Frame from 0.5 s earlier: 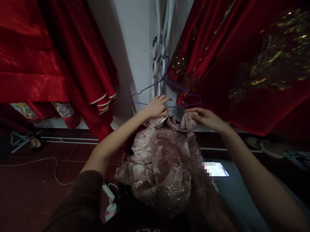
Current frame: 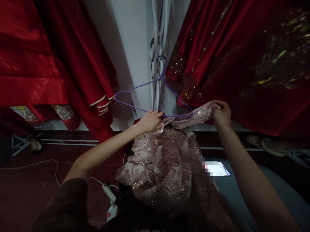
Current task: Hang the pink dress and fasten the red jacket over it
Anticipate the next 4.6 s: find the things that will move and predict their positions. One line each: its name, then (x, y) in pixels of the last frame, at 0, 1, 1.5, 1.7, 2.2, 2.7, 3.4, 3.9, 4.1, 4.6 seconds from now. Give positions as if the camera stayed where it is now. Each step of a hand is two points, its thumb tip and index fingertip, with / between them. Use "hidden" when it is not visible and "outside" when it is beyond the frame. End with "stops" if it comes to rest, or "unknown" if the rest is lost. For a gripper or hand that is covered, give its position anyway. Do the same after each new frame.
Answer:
red jacket: (136, 124) (136, 124) (136, 124) (136, 124) (136, 124) (130, 134) (136, 116) (134, 112) (131, 112) (132, 110)
purple hanger: (160, 93) (165, 92) (165, 93) (166, 92) (165, 92) (162, 94) (164, 93) (163, 94) (160, 94) (159, 94)
left hand: (162, 125)/(158, 123) (174, 113)/(174, 114) (125, 111)/(127, 112) (124, 111)/(127, 112) (136, 94)/(137, 96) (133, 132)/(132, 130) (150, 84)/(148, 88) (140, 85)/(142, 89) stops
right hand: (212, 107)/(214, 102) (189, 90)/(184, 88) (188, 89)/(186, 87) (190, 88)/(188, 85) (183, 92)/(180, 91) (183, 92)/(180, 91) (180, 91)/(177, 93) (163, 105)/(158, 108) (159, 102)/(153, 103) unknown

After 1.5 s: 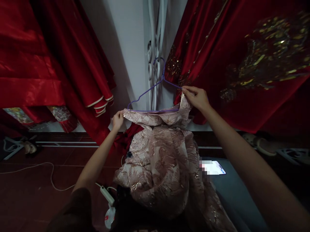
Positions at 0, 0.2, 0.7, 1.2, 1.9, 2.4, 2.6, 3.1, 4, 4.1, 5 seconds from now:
red jacket: (128, 136) (128, 136) (128, 136) (128, 135) (133, 117) (131, 113) (129, 113) (130, 110) (159, 103) (159, 103) (158, 110)
purple hanger: (161, 93) (162, 93) (161, 93) (159, 94) (160, 94) (159, 94) (157, 95) (157, 94) (160, 93) (161, 92) (159, 79)
left hand: (122, 112)/(125, 113) (122, 111)/(125, 113) (133, 95)/(134, 97) (131, 132)/(129, 130) (147, 85)/(146, 89) (137, 86)/(139, 89) (136, 85)/(139, 89) (135, 84)/(137, 89) (141, 96)/(140, 91) (141, 96)/(141, 92) (148, 107)/(149, 107)
right hand: (184, 90)/(182, 88) (185, 89)/(183, 86) (179, 93)/(176, 92) (179, 92)/(176, 91) (176, 92)/(173, 94) (160, 106)/(155, 108) (156, 103)/(150, 103) unknown

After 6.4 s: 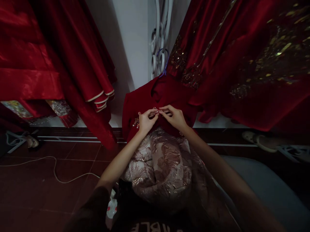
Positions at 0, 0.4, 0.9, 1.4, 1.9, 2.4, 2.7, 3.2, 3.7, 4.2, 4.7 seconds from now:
left hand: (159, 115)/(159, 111) (158, 115)/(159, 111) (158, 114)/(160, 112) (160, 117)/(163, 110) (156, 113)/(158, 111) (156, 119)/(155, 119) (148, 120)/(149, 122) (142, 120)/(139, 116) (144, 118)/(142, 114) (142, 117)/(142, 115) (140, 118)/(140, 114)
right hand: (161, 113)/(160, 110) (160, 114)/(160, 110) (160, 114)/(160, 110) (160, 110)/(162, 106) (174, 120)/(175, 122) (161, 119)/(161, 117) (148, 125)/(151, 119) (149, 119)/(149, 116) (146, 116)/(145, 112) (145, 115)/(144, 112) (149, 115)/(147, 114)

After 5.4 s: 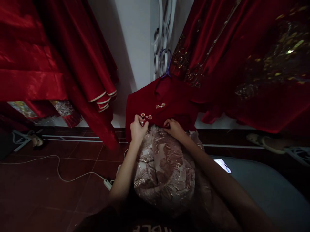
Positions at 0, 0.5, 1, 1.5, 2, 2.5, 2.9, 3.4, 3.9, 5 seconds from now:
pink brocade dress: (163, 166) (163, 166) (163, 166) (163, 166) (163, 166) (163, 166) (163, 166) (163, 166) (163, 166) (157, 167)
left hand: (146, 123)/(143, 122) (155, 132)/(150, 128) (152, 132)/(150, 131) (152, 134)/(150, 131) (153, 134)/(152, 130) (153, 135)/(154, 132) (155, 135)/(153, 131) (156, 134)/(155, 132) (155, 132)/(156, 132) (168, 178)/(168, 175)
right hand: (165, 129)/(165, 126) (165, 134)/(166, 129) (166, 133)/(167, 131) (151, 131)/(152, 129) (154, 131)/(153, 128) (156, 132)/(155, 128) (163, 130)/(160, 128) (164, 134)/(161, 132) (156, 116)/(153, 121) (150, 125)/(150, 125)

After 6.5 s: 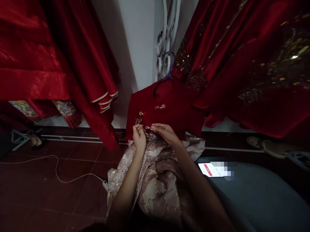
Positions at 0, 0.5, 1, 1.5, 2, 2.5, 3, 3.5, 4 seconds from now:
left hand: (141, 128)/(143, 127) (154, 133)/(155, 131) (154, 133)/(152, 133) (153, 127)/(153, 131) (147, 117)/(149, 116) (147, 118)/(147, 117) (158, 117)/(161, 119) (165, 107)/(163, 107) (164, 110)/(162, 108)
right hand: (153, 129)/(151, 126) (157, 131)/(157, 129) (156, 132)/(155, 130) (156, 137)/(156, 131) stops

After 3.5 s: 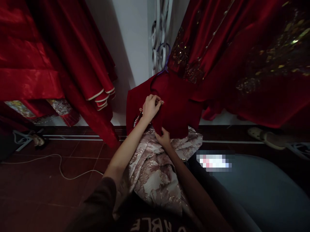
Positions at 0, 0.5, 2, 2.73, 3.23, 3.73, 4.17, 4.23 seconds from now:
red jacket: (163, 106) (164, 106) (165, 105) (162, 91) (164, 91) (147, 110) (135, 124) (135, 124)
pink brocade dress: (155, 169) (155, 169) (155, 169) (155, 169) (155, 169) (162, 158) stops
purple hanger: (166, 68) (166, 68) (166, 68) (166, 68) (166, 68) (166, 68) (167, 84) (167, 84)
left hand: (162, 101)/(160, 102) (161, 105)/(160, 102) (145, 95)/(141, 83) (131, 93)/(131, 91) (130, 92)/(130, 93) unknown
right hand: (155, 132)/(155, 129) (156, 133)/(155, 129) (154, 90)/(164, 86) (183, 87)/(185, 86) unknown

